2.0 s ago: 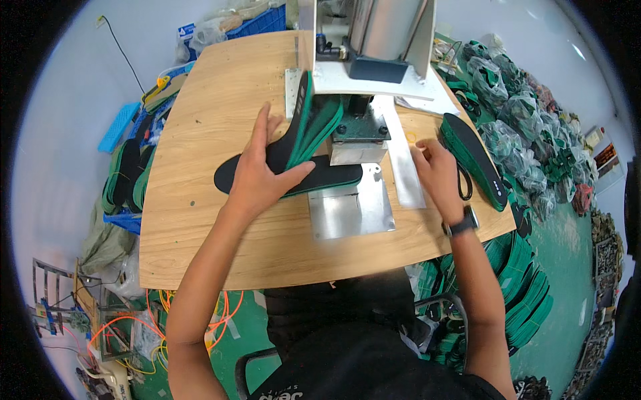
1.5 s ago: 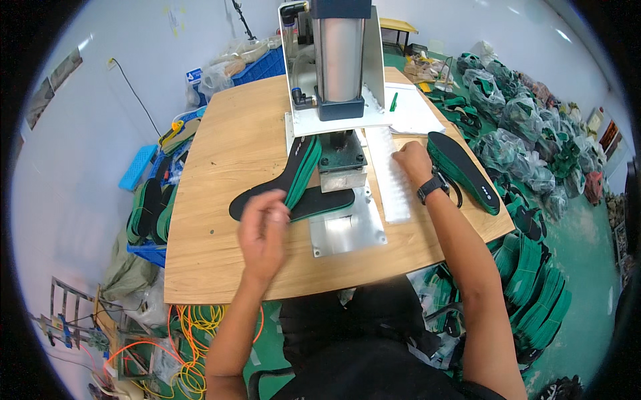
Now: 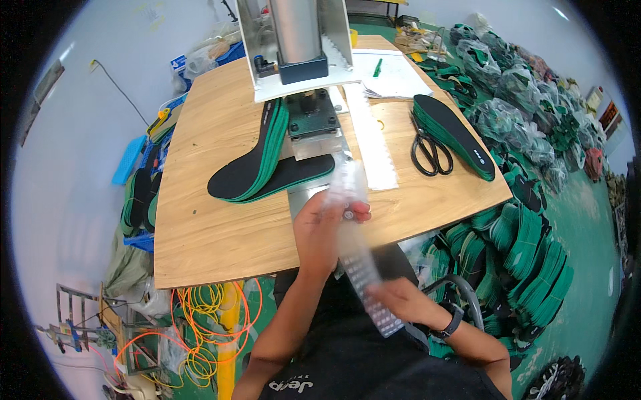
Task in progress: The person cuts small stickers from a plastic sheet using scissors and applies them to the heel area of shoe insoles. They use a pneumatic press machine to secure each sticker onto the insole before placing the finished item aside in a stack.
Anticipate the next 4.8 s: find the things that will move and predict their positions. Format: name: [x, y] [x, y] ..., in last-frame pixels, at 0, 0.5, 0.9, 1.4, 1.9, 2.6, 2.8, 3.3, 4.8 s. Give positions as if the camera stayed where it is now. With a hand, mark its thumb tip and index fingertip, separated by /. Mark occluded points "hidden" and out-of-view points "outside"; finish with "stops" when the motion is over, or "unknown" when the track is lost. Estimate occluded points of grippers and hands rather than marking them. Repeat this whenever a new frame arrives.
clear sticker strip: [356, 250] [333, 250] [319, 240] [329, 243] [337, 246] [344, 259] [348, 263] [390, 263] [326, 208]
black scissors: [428, 146] [423, 150] [409, 231] [382, 257] [377, 259] [383, 270] [400, 266] [424, 144] [424, 144]
left hand: [337, 198]/[348, 190] [322, 218]/[335, 221] [319, 231]/[323, 224] [327, 239]/[330, 241] [336, 238]/[340, 243] [345, 249]/[342, 260] [349, 254]/[347, 261] [384, 269]/[391, 264] [262, 180]/[254, 138]
right hand: [370, 291]/[373, 305] [428, 159]/[440, 152] [404, 262]/[401, 218] [397, 307]/[378, 247] [397, 308]/[371, 250] [390, 312]/[374, 266] [394, 294]/[390, 262] [429, 181]/[436, 155] [331, 190]/[337, 204]

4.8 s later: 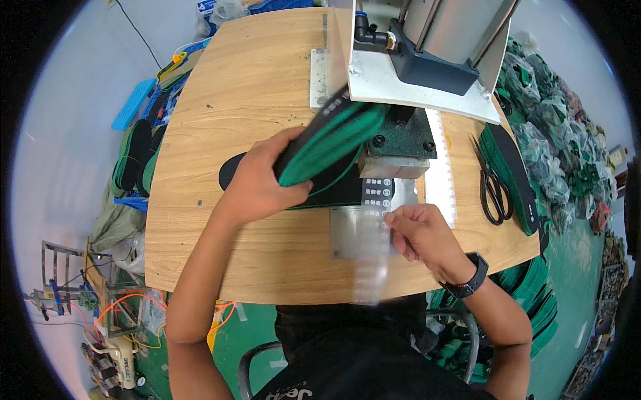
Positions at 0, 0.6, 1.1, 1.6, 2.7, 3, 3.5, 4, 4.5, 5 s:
black and green insole stack: [306, 165] [320, 171] [294, 167] [288, 166] [289, 165] [290, 165] [302, 168] [318, 177] [280, 162] [274, 160]
clear sticker strip: [374, 235] [371, 240] [367, 242] [367, 238] [368, 234] [366, 236] [367, 237] [369, 250] [373, 245] [366, 242]
left hand: [304, 187]/[302, 125] [318, 192]/[319, 123] [297, 182]/[299, 134] [293, 176]/[290, 131] [294, 176]/[292, 132] [295, 179]/[294, 135] [306, 188]/[298, 137] [309, 205]/[312, 139] [281, 171]/[277, 135] [277, 171]/[275, 131]
right hand: [387, 217]/[389, 235] [381, 213]/[385, 232] [378, 220]/[384, 238] [380, 215]/[385, 233] [380, 219]/[385, 238] [379, 220]/[385, 238] [381, 219]/[386, 239] [382, 243]/[384, 259] [380, 214]/[387, 229] [380, 212]/[385, 228]

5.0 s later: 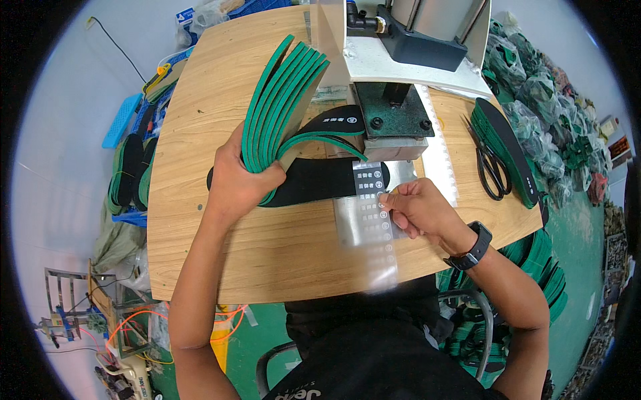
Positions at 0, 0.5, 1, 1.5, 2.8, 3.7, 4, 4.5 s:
black and green insole stack: [272, 155] [276, 161] [280, 162] [275, 191] [225, 288] [223, 246] [216, 249] [234, 330]
black and green insole stack: [505, 150] [505, 150] [505, 150] [505, 150] [264, 244] hidden hidden hidden
clear sticker strip: [375, 225] [377, 231] [375, 225] [424, 175] stops
yellow rubber band: hidden hidden hidden hidden hidden [252, 200] [239, 209] [282, 284]
left hand: [277, 165]/[270, 126] [282, 167]/[273, 128] [282, 176]/[274, 132] [257, 224]/[249, 176] [235, 270]/[236, 264] [239, 283]/[160, 219] [238, 280]/[162, 218] [177, 293]/[175, 266]
right hand: [382, 198]/[389, 214] [382, 197]/[391, 216] [388, 207]/[393, 222] [473, 61]/[483, 83] [363, 362]/[290, 228] [274, 281]/[226, 204] [262, 277]/[208, 204] [277, 346]/[207, 293]

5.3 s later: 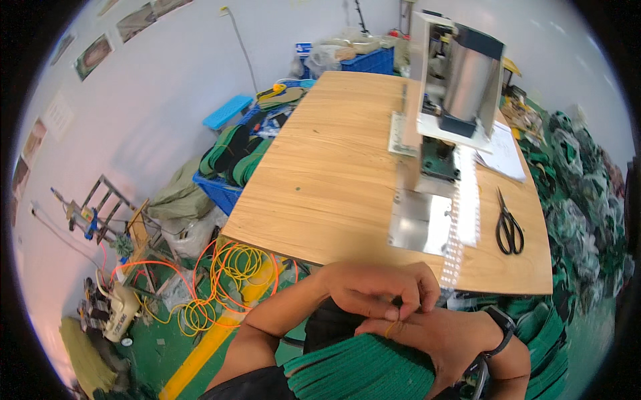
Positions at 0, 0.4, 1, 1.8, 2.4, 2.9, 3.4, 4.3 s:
black and green insole stack: [366, 370] [456, 299] [516, 268] [551, 333] hidden hidden hidden hidden
yellow rubber band: [392, 328] [442, 324] [498, 314] [525, 345] hidden hidden hidden hidden
left hand: [396, 317]/[397, 315] [401, 248]/[399, 250] [451, 343]/[461, 328] [505, 366]/[548, 303] [374, 224]/[381, 215] [260, 164]/[262, 167] [227, 173]/[229, 167] [266, 174]/[248, 157]
right hand: [404, 397]/[366, 333] [461, 336]/[491, 266] [511, 280]/[537, 242] [530, 374]/[545, 332] unknown

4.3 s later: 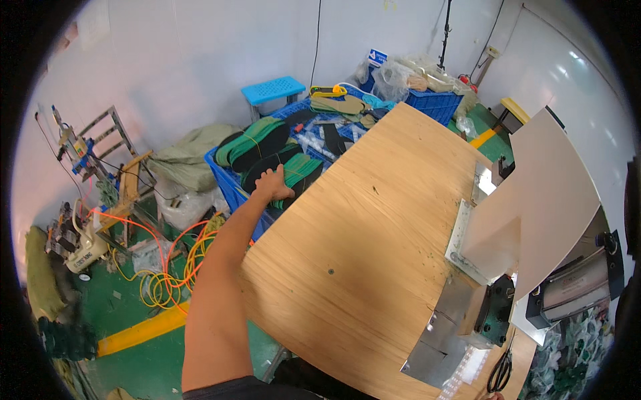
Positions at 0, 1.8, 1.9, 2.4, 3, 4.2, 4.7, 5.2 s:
black and green insole stack: [292, 178] [375, 321] [372, 321] [355, 334] [363, 317] [406, 369] [379, 362] [394, 357]
left hand: [291, 196]/[276, 164] [344, 345]/[348, 296] [340, 344]/[345, 296] [345, 346]/[339, 288] [346, 325]/[364, 282] [365, 364]/[390, 360] [332, 358]/[380, 320] [355, 356]/[378, 323]
right hand: [495, 394]/[495, 393] [350, 363]/[387, 325] [352, 364]/[387, 325] [342, 367]/[377, 330] [358, 349]/[382, 322] [431, 394]/[411, 369] [397, 394]/[415, 367] [413, 392]/[442, 359]

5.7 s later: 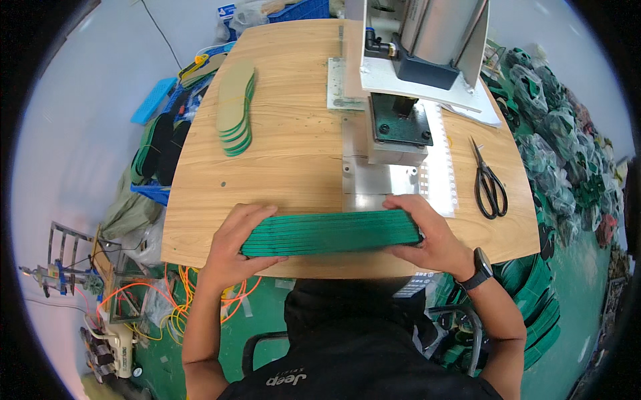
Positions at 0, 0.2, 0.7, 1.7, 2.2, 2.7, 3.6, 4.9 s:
clear sticker strip: [427, 185] [427, 185] [427, 185] [427, 185] [427, 185] [427, 185] [434, 218] [366, 201]
black and green insole stack: [330, 232] [330, 226] [332, 222] [332, 197] [333, 174] stops
left hand: [279, 261]/[272, 210] [279, 250]/[264, 205] [273, 202]/[268, 173] [273, 224]/[259, 151] [278, 203]/[262, 136] [267, 200]/[249, 142] [388, 230]/[388, 229] [339, 188]/[351, 174]
right hand: [389, 253]/[389, 203] [387, 245]/[393, 198] [396, 226]/[403, 204] [401, 222]/[407, 178] [395, 194]/[406, 157] [415, 186]/[423, 157] [438, 160]/[440, 159] [363, 199]/[356, 219]

